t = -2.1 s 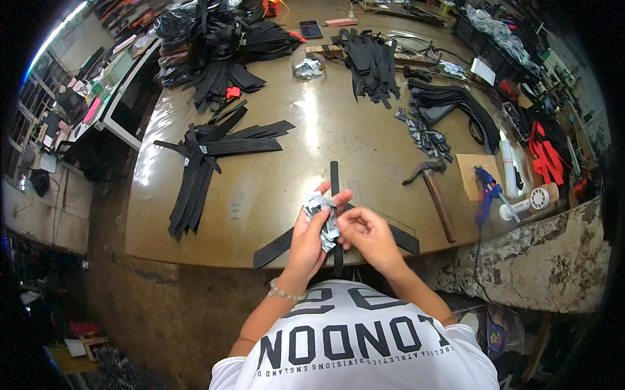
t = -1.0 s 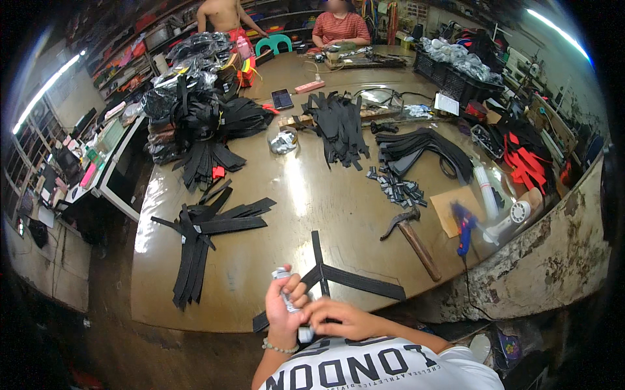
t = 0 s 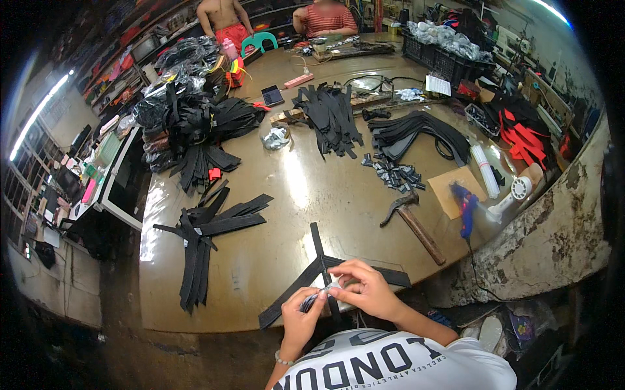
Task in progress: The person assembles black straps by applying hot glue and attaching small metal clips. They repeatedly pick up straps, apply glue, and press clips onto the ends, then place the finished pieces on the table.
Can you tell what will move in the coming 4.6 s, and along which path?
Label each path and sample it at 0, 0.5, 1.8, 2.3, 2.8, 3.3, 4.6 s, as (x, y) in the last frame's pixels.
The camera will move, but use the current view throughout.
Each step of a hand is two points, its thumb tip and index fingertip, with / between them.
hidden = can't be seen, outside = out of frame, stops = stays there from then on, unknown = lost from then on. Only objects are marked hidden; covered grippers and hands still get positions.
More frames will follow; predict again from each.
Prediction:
bundle of white labels: (310, 301) (312, 299) (313, 297) (311, 277) (311, 270) (311, 272) (299, 272)
claw hammer: (413, 224) (413, 224) (413, 224) (413, 224) (413, 224) (413, 224) (393, 233)
single white label: (329, 289) (333, 290) (335, 288) (323, 266) (323, 263) (324, 262) (318, 267)
left hand: (324, 295)/(320, 294) (330, 294)/(327, 289) (333, 293)/(332, 288) (321, 271)/(314, 270) (321, 267)/(312, 263) (320, 268)/(316, 264) (305, 266)/(302, 257)
right hand: (334, 288)/(329, 276) (339, 291)/(332, 287) (341, 290)/(337, 286) (328, 266)/(332, 265) (325, 262)/(335, 254) (337, 263)/(330, 254) (387, 228)/(391, 215)

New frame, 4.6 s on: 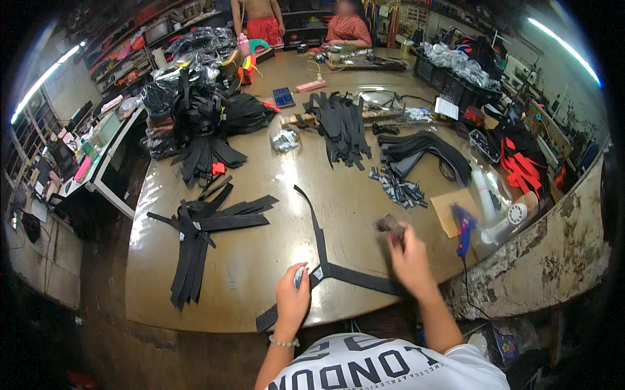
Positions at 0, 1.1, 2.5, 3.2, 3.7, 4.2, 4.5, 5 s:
bundle of white labels: (299, 277) (308, 276) (316, 164) (314, 303) (327, 327) (329, 329) (335, 326) (335, 329)
claw hammer: (398, 246) (418, 241) (416, 238) stops
narrow black strap: hidden hidden (321, 151) (309, 238) (315, 246) (321, 249) stops
left hand: (306, 272)/(303, 262) (310, 285)/(307, 272) (324, 167)/(312, 169) (306, 306)/(315, 292) (319, 330)/(330, 313) (324, 332)/(335, 314) (333, 328)/(340, 312) (339, 326)/(341, 317)
right hand: (391, 241)/(395, 228) (409, 237)/(418, 231) (404, 237)/(414, 230) (304, 268)/(308, 281) (304, 195)/(309, 189) (313, 219)/(312, 213) (311, 221)/(309, 207) (460, 215)/(465, 218)

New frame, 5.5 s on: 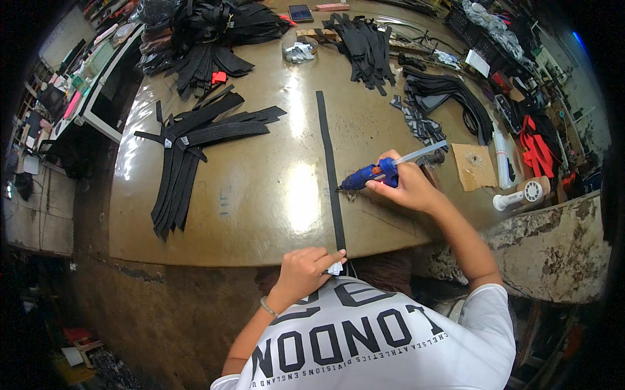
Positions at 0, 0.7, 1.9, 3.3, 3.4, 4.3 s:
blue hot glue gun: (372, 175) (403, 153) hidden (489, 180) stops
wide V-shaped black strap: hidden hidden (457, 89) (336, 175) (336, 177) (333, 183)
left hand: (338, 265)/(340, 255) (326, 268)/(340, 253) (337, 273)/(336, 260) stops
right hand: (369, 187)/(379, 165) (401, 162)/(409, 145) (457, 88)/(463, 88) (341, 180)/(337, 166) (341, 184)/(337, 168) (339, 191)/(336, 181)

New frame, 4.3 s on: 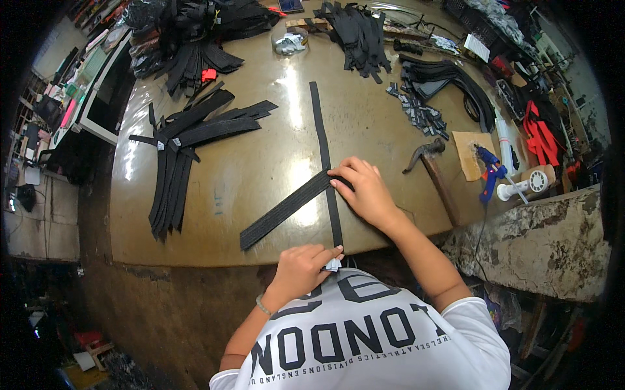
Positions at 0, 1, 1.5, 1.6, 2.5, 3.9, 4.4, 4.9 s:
bundle of white labels: (333, 264) (323, 192) (320, 189) (320, 189) (317, 190) (321, 208) (309, 217) (290, 210)
blue hot glue gun: (491, 169) (493, 174) (390, 153) (374, 154) (413, 155) (490, 166) stops
narrow black strap: (326, 166) (327, 168) (327, 168) (327, 168) (327, 168) (327, 168) (327, 168) (328, 189)
wide V-shaped black strap: (329, 176) (330, 179) (330, 175) (330, 176) (329, 177) (333, 184) (333, 184) (329, 200)
left hand: (336, 265)/(338, 254) (323, 200)/(327, 178) (320, 193)/(321, 173) (321, 193)/(321, 173) (319, 194)/(320, 172) (340, 208)/(332, 194) (333, 216)/(327, 215) (308, 205)/(299, 212)
right hand: (335, 184)/(332, 174) (485, 185)/(503, 185) (390, 162)/(398, 137) (371, 163)/(382, 136) (417, 164)/(422, 155) (361, 202)/(353, 191) (345, 210)/(345, 203) (355, 215)/(355, 206)

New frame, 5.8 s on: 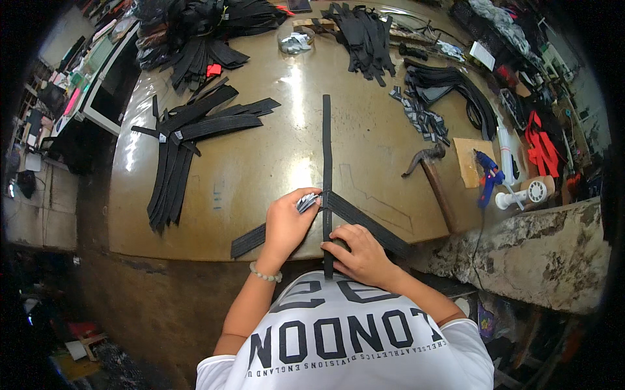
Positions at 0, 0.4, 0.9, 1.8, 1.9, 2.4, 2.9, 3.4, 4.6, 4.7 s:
bundle of white labels: (308, 202) (313, 204) (312, 204) (310, 211) (301, 214) (303, 213) (314, 216) (327, 224) (321, 206) (323, 209)
claw hammer: (435, 180) (435, 180) (435, 180) (435, 180) (435, 180) (365, 203) (416, 189) (428, 183) stops
narrow black strap: (327, 187) (327, 180) (329, 172) (327, 176) (329, 175) (334, 169) (336, 171) (321, 176) (332, 193) (334, 195)
left hand: (320, 201)/(317, 191) (321, 203)/(318, 193) (321, 205)/(317, 195) (315, 212)/(318, 193) (304, 214)/(304, 197) (304, 217)/(306, 201) (316, 222)/(309, 206) (340, 219)/(334, 219) (324, 209)/(322, 191) (323, 212)/(332, 192)
right hand: (337, 260)/(325, 242) (342, 206)/(333, 194) (328, 189)/(329, 187) (347, 226)/(333, 208) (403, 187)/(410, 170) (360, 213)/(375, 210) (415, 200)/(424, 189) (324, 191)/(321, 192) (340, 214)/(331, 197) (340, 224)/(333, 209)

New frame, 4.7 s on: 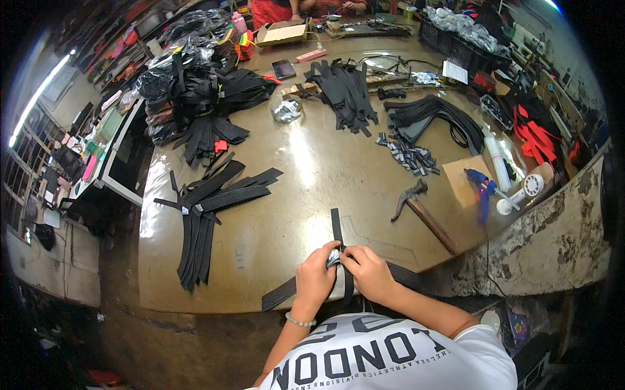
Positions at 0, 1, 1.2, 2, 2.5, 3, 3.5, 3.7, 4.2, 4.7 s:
bundle of white labels: (333, 257) (310, 250) (322, 262) (328, 251) (328, 251) (296, 250) (311, 251) (313, 255) (305, 263) (295, 261)
blue hot glue gun: (482, 189) (482, 188) (479, 179) (356, 216) (361, 244) (473, 193) stops
wide V-shaped black strap: (342, 256) (340, 252) (338, 248) (336, 238) stops
single white printed label: hidden hidden hidden hidden hidden hidden hidden (326, 251) (313, 250) (326, 258)
left hand: (334, 260)/(338, 242) (318, 248)/(316, 235) (324, 265)/(329, 251) (329, 256)/(327, 238) (327, 257)/(327, 238) (304, 242)/(300, 229) (307, 237)/(310, 213) (311, 239)/(314, 219) (289, 243)/(304, 232) (314, 257)/(319, 260)
right hand: (351, 268)/(342, 256) (478, 198)/(492, 193) (473, 183)/(485, 181) (357, 223)/(367, 201) (366, 251)/(373, 232) (475, 212)/(480, 214) (345, 260)/(340, 251) (333, 254)/(326, 248) (329, 258)/(324, 265) (343, 264)/(336, 260)

